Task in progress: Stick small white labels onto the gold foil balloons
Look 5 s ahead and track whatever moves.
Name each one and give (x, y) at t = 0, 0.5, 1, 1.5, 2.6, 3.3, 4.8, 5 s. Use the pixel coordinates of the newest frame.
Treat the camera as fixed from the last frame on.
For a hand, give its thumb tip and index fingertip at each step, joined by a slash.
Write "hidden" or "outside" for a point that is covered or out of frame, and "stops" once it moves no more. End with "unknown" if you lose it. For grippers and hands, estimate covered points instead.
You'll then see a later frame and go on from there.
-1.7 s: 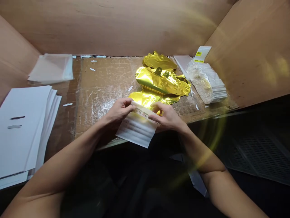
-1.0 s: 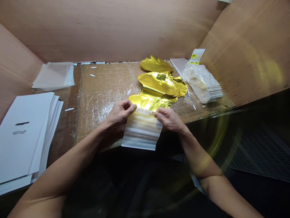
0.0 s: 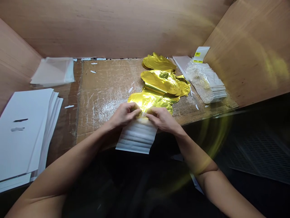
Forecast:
translucent white label backing sheet: (137, 134) (137, 133) (128, 140) (122, 143) (135, 133) (121, 144) (131, 133) (124, 140)
gold foil balloon: (149, 101) (149, 101) (149, 101) (146, 102) (160, 81) (160, 81) hidden hidden
gold foil balloon: hidden hidden hidden hidden (151, 103) (148, 101) (161, 82) (161, 82)
left hand: (142, 111)/(139, 114) (142, 110)/(139, 114) (140, 114)/(137, 116) (139, 119)/(137, 120) (142, 110)/(137, 114) (138, 119)/(136, 122) (138, 108)/(133, 112) (138, 114)/(136, 116)
right hand: (147, 115)/(148, 118) (149, 117)/(142, 115) (149, 107)/(149, 110) (148, 111)/(152, 112) (154, 118)/(147, 118) (146, 110)/(150, 111) (157, 118)/(155, 120) (151, 108)/(152, 111)

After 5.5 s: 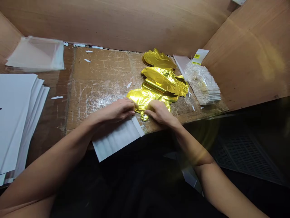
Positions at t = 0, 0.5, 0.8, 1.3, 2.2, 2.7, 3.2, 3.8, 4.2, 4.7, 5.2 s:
translucent white label backing sheet: (117, 137) (129, 139) (135, 134) (134, 133) (125, 137) (128, 140) (127, 146) (138, 133) (136, 131) (134, 132) (131, 135)
gold foil balloon: (146, 100) (167, 78) (162, 80) (162, 80) (162, 80) (162, 80) (162, 80) hidden hidden hidden hidden
gold foil balloon: hidden (154, 101) (154, 101) (154, 101) (148, 100) (149, 99) (148, 101) (165, 80) stops
left hand: (136, 112)/(135, 114) (143, 115)/(141, 117) (142, 108)/(138, 112) (140, 107)/(135, 113) (135, 110)/(136, 112) (142, 117)/(143, 119) (142, 118)/(146, 116) (142, 105)/(135, 113) (140, 103)/(135, 112) (138, 101)/(137, 109) (137, 114)/(134, 115)
right hand: (148, 108)/(152, 111) (177, 74)/(176, 78) (147, 115)/(146, 117) (144, 114)/(141, 112) (146, 109)/(150, 114) (146, 106)/(153, 111) (153, 102)/(156, 104) (143, 111)/(142, 110) (141, 109)/(138, 109) (140, 108)/(137, 105) (150, 103)/(151, 106)

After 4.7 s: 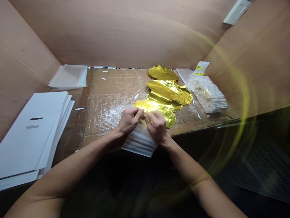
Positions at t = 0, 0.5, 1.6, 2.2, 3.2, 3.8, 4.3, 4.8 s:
translucent white label backing sheet: (140, 139) (138, 141) (121, 151) (153, 112) (148, 128) (148, 129) (147, 134) (143, 135)
gold foil balloon: (155, 108) (155, 108) (154, 109) (168, 91) stops
left hand: (144, 110)/(143, 117) (143, 121)/(140, 122) (137, 129)/(138, 130) (143, 119)/(141, 110) (146, 113)/(142, 114) (146, 111)/(140, 117) (147, 112)/(139, 120) (139, 119)/(140, 121)
right hand: (146, 116)/(143, 114) (155, 111)/(156, 114) (160, 103)/(165, 107) (164, 105)/(167, 113) (153, 119)/(151, 120) (154, 120)/(149, 118) (147, 116)/(147, 118) (152, 116)/(154, 121)

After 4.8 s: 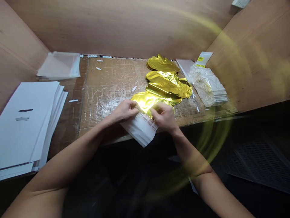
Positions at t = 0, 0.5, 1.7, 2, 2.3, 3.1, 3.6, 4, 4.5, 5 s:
translucent white label backing sheet: (141, 128) (133, 135) (150, 147) (154, 140) (151, 140) (158, 140) (153, 139) (152, 148) (150, 145) (152, 136)
gold foil balloon: (151, 102) (150, 103) (158, 99) (165, 85) (165, 85) (165, 85) (165, 85) (165, 85) (165, 85) hidden
gold foil balloon: hidden hidden hidden (152, 107) (152, 107) (152, 107) (152, 107) (148, 106) (148, 102) (166, 85)
left hand: (136, 112)/(137, 114) (135, 117)/(135, 120) (146, 132)/(147, 134) (146, 132)/(146, 133) (145, 126)/(145, 126) (153, 125)/(150, 130) (147, 122)/(146, 129) (150, 131)/(149, 132) (150, 131)/(152, 129) (142, 121)/(141, 127)
right hand: (150, 109)/(152, 114) (150, 111)/(155, 112) (164, 82)/(170, 89) unknown

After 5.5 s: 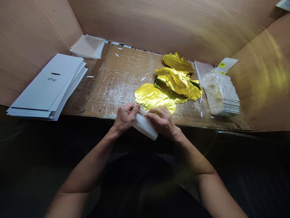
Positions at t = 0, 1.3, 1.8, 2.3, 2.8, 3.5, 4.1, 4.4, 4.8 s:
translucent white label backing sheet: (145, 125) (147, 127) (144, 124) (141, 132) (140, 132) (146, 128) (141, 122) stops
gold foil balloon: (155, 99) hidden (172, 78) (172, 78) (172, 78) hidden hidden hidden hidden
gold foil balloon: hidden (156, 99) (156, 99) (152, 97) (151, 96) (173, 76) stops
left hand: (140, 105)/(137, 113) (143, 110)/(146, 109) (138, 103)/(140, 108) (147, 118)/(148, 116) (147, 119)/(148, 118) (142, 108)/(145, 106) (135, 100)/(138, 104) (132, 101)/(136, 105) (131, 102)/(135, 108)

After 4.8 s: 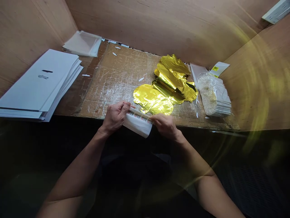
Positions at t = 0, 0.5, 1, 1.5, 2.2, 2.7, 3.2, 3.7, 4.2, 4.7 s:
translucent white label backing sheet: (138, 122) (137, 134) (136, 134) (136, 134) (137, 134) (147, 121) (149, 121) (148, 128) (144, 127) (139, 134)
gold foil balloon: (153, 99) (151, 97) (149, 97) (151, 99) (151, 97) (174, 81) stops
left hand: (130, 103)/(133, 109) (143, 118)/(146, 117) (143, 119)/(145, 118) (143, 119)/(145, 118) (145, 120)/(144, 121) (140, 104)/(138, 110) (140, 107)/(134, 116) (140, 108)/(137, 116) (135, 106)/(131, 117) (145, 120)/(145, 119)
right hand: (152, 120)/(150, 122) (148, 103)/(150, 105) (148, 105)/(151, 103) (151, 101)/(157, 105) (151, 101)/(158, 106) (155, 113)/(157, 104) (158, 118)/(159, 122) (153, 116)/(149, 116) (150, 115)/(148, 117) (151, 101)/(154, 104)

